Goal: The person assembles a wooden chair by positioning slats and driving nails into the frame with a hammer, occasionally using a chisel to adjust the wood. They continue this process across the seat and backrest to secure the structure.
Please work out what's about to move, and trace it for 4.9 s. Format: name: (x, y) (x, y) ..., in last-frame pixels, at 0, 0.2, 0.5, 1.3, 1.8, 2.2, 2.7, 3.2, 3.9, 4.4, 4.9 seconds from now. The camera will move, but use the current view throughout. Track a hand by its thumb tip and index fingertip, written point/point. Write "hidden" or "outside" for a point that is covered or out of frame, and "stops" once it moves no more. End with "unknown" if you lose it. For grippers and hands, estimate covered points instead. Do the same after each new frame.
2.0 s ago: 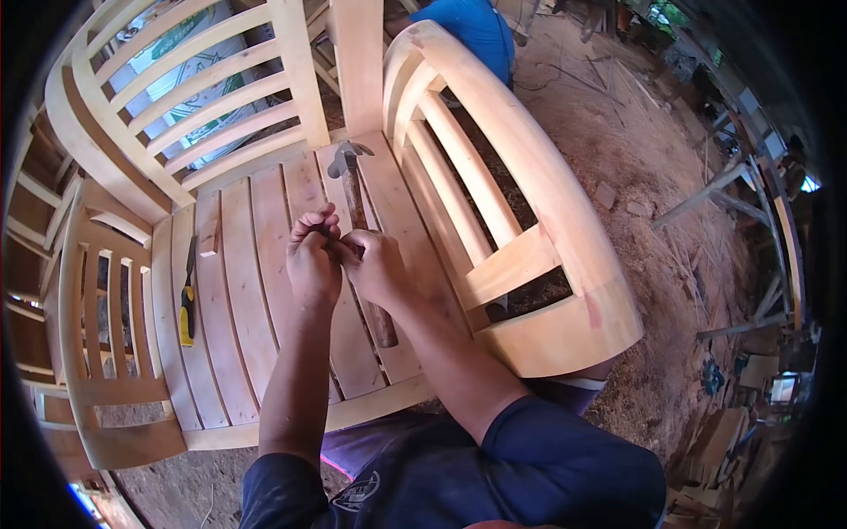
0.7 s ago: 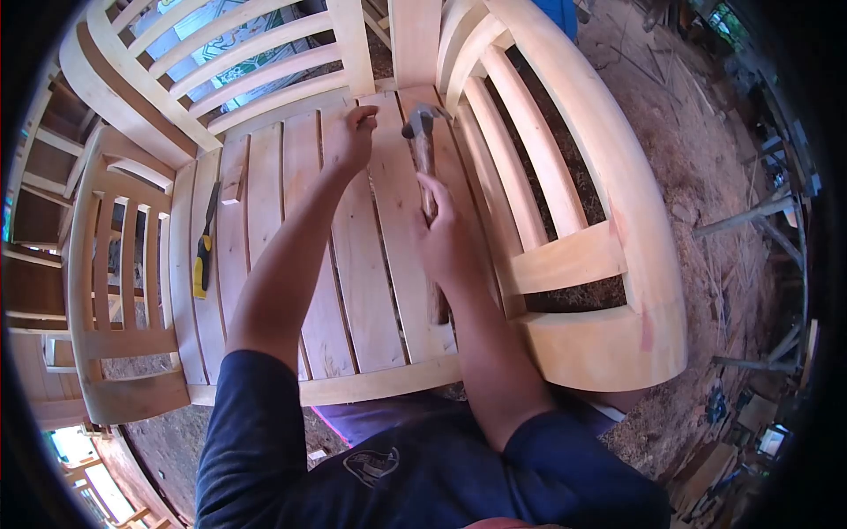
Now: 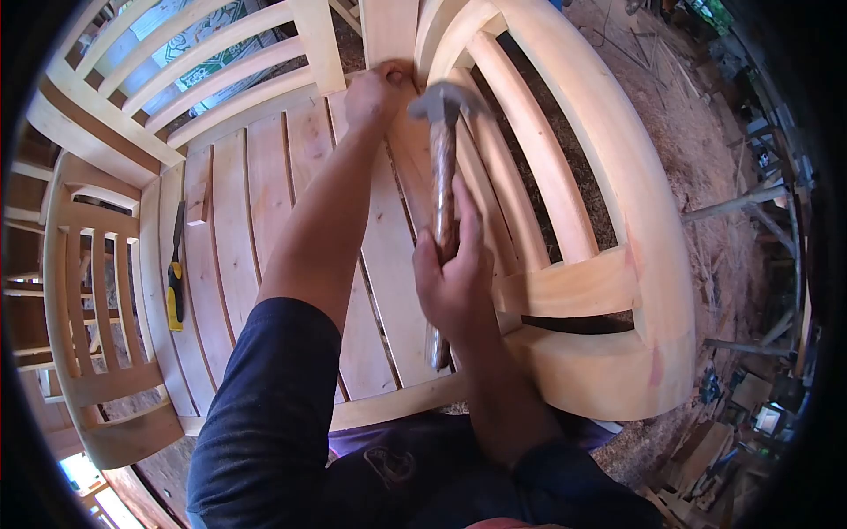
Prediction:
claw hammer with wooden handle: (443, 192) (436, 143) (413, 111) (410, 76) (411, 73) (408, 185) (413, 200) (420, 200) (422, 194) (409, 202) (314, 139)
chisel with yellow and black handle: (175, 270) (175, 270) (175, 270) (175, 270) (175, 270) (175, 270) (174, 266) (329, 201) (331, 193) (331, 198) (322, 183)
left hand: (400, 75)/(396, 72) (397, 75)/(392, 71) (399, 76)/(395, 72) (397, 94)/(394, 86) (396, 123)/(388, 116) (379, 120)/(380, 113) (181, 267)/(167, 271) (333, 184)/(340, 194) (331, 160)/(334, 168) (343, 168)/(336, 179) (340, 171)/(334, 181)
right hand: (432, 236)/(462, 179) (430, 175)/(472, 114) (412, 138)/(442, 83) (406, 109)/(444, 55) (407, 103)/(447, 55) (401, 197)/(429, 156) (407, 211)/(433, 166) (410, 205)/(437, 157) (415, 201)/(441, 156) (403, 210)/(431, 165) (334, 151)/(344, 88)

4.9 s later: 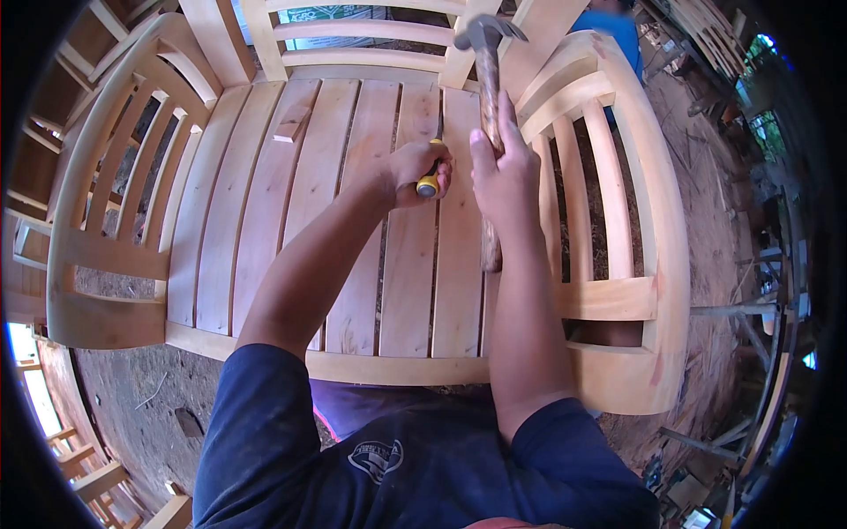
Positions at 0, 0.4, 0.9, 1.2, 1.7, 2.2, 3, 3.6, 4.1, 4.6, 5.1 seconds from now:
claw hammer with wooden handle: (491, 119) (485, 92) (483, 103) (484, 100) (459, 124) (473, 101) (458, 119) (501, 209) (544, 208) (599, 202) (556, 169)
chisel with yellow and black handle: (433, 156) (432, 154) (434, 156) (434, 156) (435, 154) (436, 152) (435, 153) (463, 162) (485, 179) (477, 179) (477, 175)
left hand: (451, 153)/(445, 159) (451, 154)/(446, 160) (451, 156)/(448, 162) (450, 157)/(446, 162) (454, 162)/(450, 169) (451, 155)/(447, 161) (451, 154)/(448, 160) (481, 154)/(480, 162) (494, 168)/(499, 177) (486, 167)/(488, 169) (490, 169)/(498, 165)
right hand: (479, 135)/(503, 95) (470, 108)/(493, 72) (468, 119)/(496, 79) (466, 118)/(488, 84) (457, 126)/(467, 104) (467, 114)/(475, 83) (456, 132)/(465, 105) (494, 218)/(519, 196) (527, 224)/(561, 195) (573, 221)/(614, 199) (544, 183)/(568, 155)

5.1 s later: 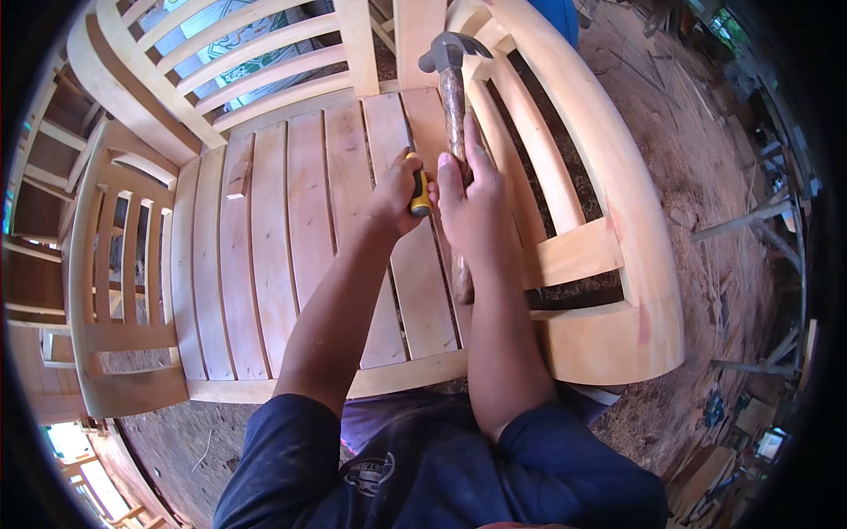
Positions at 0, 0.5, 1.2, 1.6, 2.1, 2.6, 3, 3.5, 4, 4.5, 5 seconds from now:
claw hammer with wooden handle: (457, 139) (428, 108) (447, 141) (437, 146) (442, 183) (425, 239) (430, 238) (430, 237) (430, 235) (451, 223) (456, 173)
chisel with yellow and black handle: (414, 169) (420, 174) (325, 166) (296, 176) (296, 176) (311, 77) (384, 48) (390, 50) (388, 80) (393, 144) (416, 162)
left hand: (420, 159)/(429, 152) (423, 160)/(418, 147) (342, 188)/(318, 152) (408, 148)/(366, 122) (296, 185)/(272, 165) (295, 85)/(281, 64) (379, 41)/(377, 21) (388, 40)/(391, 23) (385, 79)/(393, 56) (388, 151)/(405, 131) (428, 193)/(434, 168)
right hand: (446, 158)/(468, 118) (426, 122)/(436, 95) (434, 157)/(456, 115) (424, 171)/(449, 133) (432, 206)/(460, 168) (416, 279)/(439, 235) (419, 277)/(441, 237) (421, 276)/(441, 231) (422, 276)/(444, 232) (435, 271)/(466, 223) (437, 218)/(474, 168)

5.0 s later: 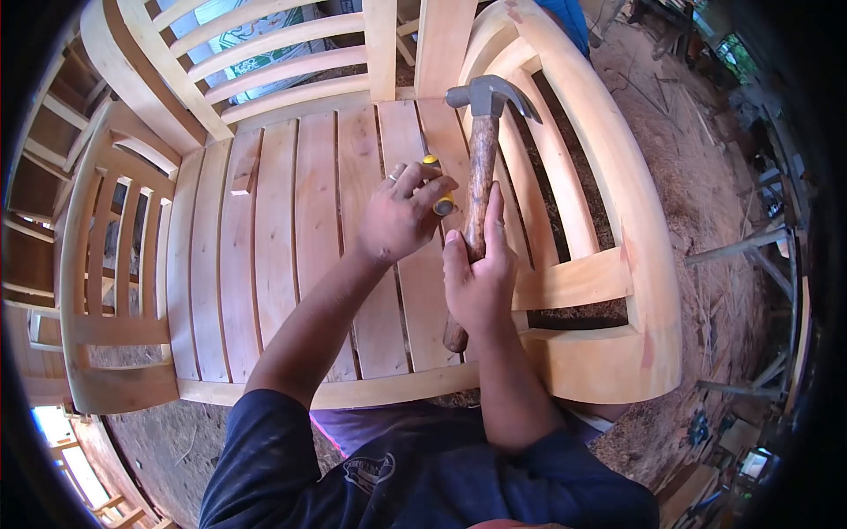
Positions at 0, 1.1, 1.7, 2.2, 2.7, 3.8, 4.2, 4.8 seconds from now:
claw hammer with wooden handle: (478, 192) (463, 145) (463, 145) (425, 137) (422, 133) (435, 111) (439, 121) (425, 144)
chisel with yellow and black handle: (434, 176) (433, 155) (412, 151) (342, 172) (346, 168) (348, 169) (348, 168) (353, 161)
left hand: (444, 208)/(453, 183) (445, 165)/(435, 136) (424, 159)/(416, 126) (394, 179)/(357, 147) (392, 177)/(357, 144) (393, 180)/(359, 151) stops
right hand: (456, 236)/(496, 188) (458, 185)/(481, 142) (444, 186)/(479, 147) (420, 155)/(442, 121) (413, 161)/(435, 124) (416, 150)/(447, 103) (423, 155)/(450, 108) (414, 174)/(436, 136)

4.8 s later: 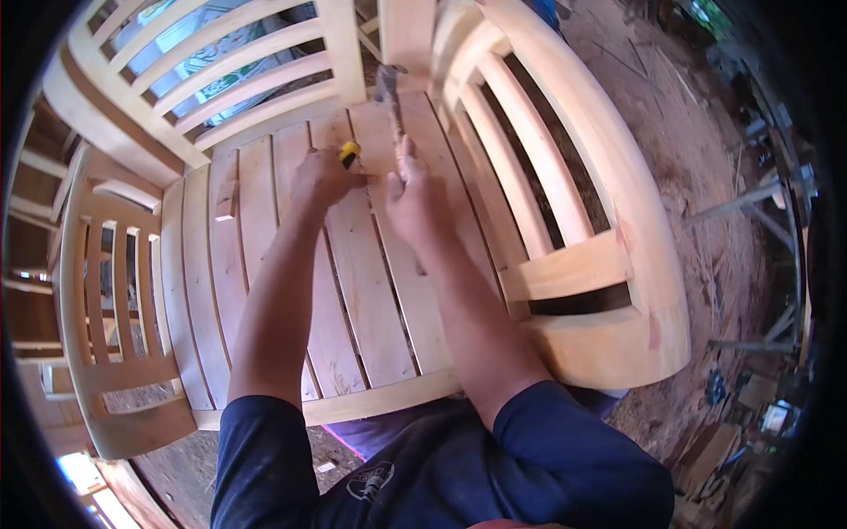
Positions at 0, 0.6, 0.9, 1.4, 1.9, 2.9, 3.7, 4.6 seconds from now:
claw hammer with wooden handle: (400, 143) (388, 177) (391, 180) (445, 117) (472, 103) (430, 139) (438, 110) (431, 133)
chisel with yellow and black handle: (331, 169) (325, 170) (330, 183) (317, 203) stops
left hand: (371, 179)/(335, 159) (359, 185)/(333, 166) (359, 183)/(340, 160) (348, 182)/(328, 166) (346, 185)/(328, 165) stops
right hand: (393, 175)/(410, 134) (393, 236)/(403, 187) (391, 242)/(409, 193) (429, 152)/(464, 110) (440, 141)/(484, 100) (424, 165)/(448, 130) (419, 154)/(454, 109) (424, 165)/(444, 125)

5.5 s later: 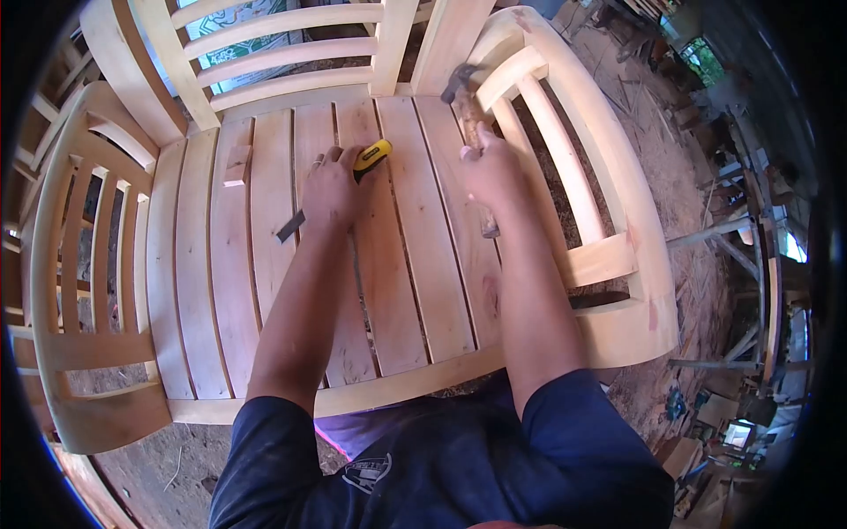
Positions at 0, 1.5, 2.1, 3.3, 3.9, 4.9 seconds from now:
claw hammer with wooden handle: (472, 132) (448, 214) (434, 268) (406, 334) (407, 336) (409, 342)
left hand: (372, 173)/(359, 150) (370, 175)/(350, 160) (360, 196)/(337, 163) (323, 320)/(307, 311) (325, 326)/(310, 317) (369, 349)/(330, 333)
right hand: (471, 147)/(488, 123) (434, 250)/(449, 223) (419, 309)/(429, 288) (426, 381)/(417, 324) (426, 385)/(409, 333) (432, 388)/(411, 347)

